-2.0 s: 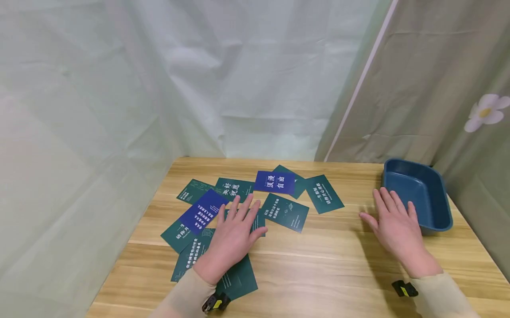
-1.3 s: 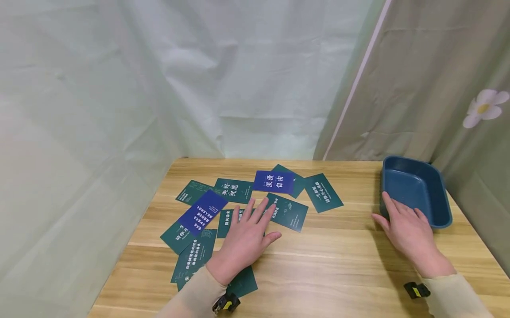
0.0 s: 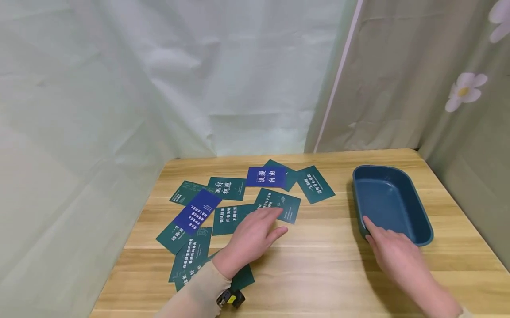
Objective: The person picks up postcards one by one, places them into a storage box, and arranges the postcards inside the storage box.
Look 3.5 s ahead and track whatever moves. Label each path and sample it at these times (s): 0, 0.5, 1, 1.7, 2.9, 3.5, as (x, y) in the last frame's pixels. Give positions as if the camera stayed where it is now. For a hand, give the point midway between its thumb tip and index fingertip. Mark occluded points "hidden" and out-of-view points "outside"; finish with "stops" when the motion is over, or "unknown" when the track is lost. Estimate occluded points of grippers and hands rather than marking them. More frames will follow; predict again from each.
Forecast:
blue plastic storage box: (391, 204) (372, 205) (350, 204) (323, 213) (334, 208) (332, 205)
left hand: (277, 220) (269, 219) (266, 219) (281, 222) (280, 213) (259, 201)
right hand: (358, 230) (341, 232) (318, 233) (291, 246) (348, 192) (347, 189)

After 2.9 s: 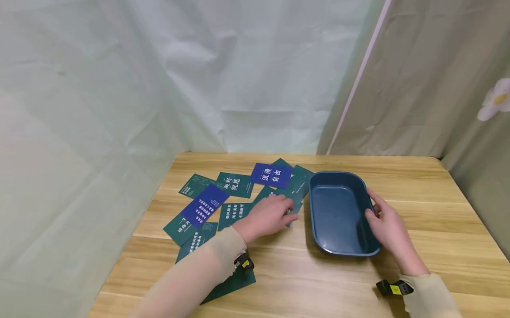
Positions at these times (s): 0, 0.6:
green postcard with white text: (277, 200) (288, 205)
left hand: (287, 214) (266, 200)

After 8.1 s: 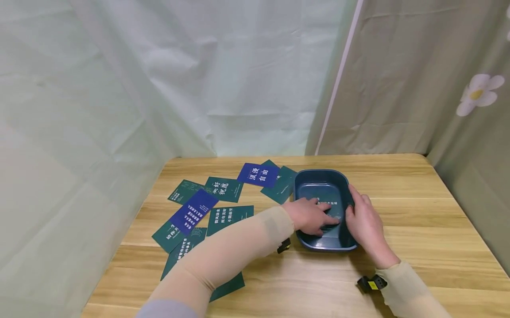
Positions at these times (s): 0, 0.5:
left hand: (324, 230) (322, 214)

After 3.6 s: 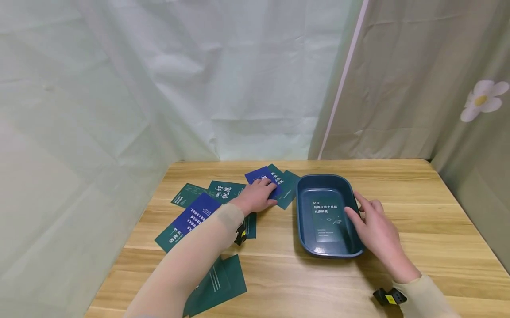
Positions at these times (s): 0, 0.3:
right hand: (343, 201) (339, 215)

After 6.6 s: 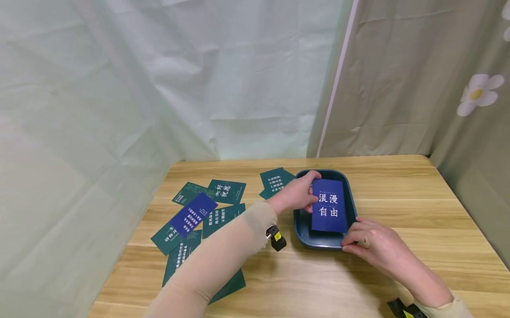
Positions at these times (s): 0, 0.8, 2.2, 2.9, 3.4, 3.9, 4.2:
left hand: (312, 188) (312, 192) (308, 198) (309, 198) (313, 205) (315, 200) (310, 182)

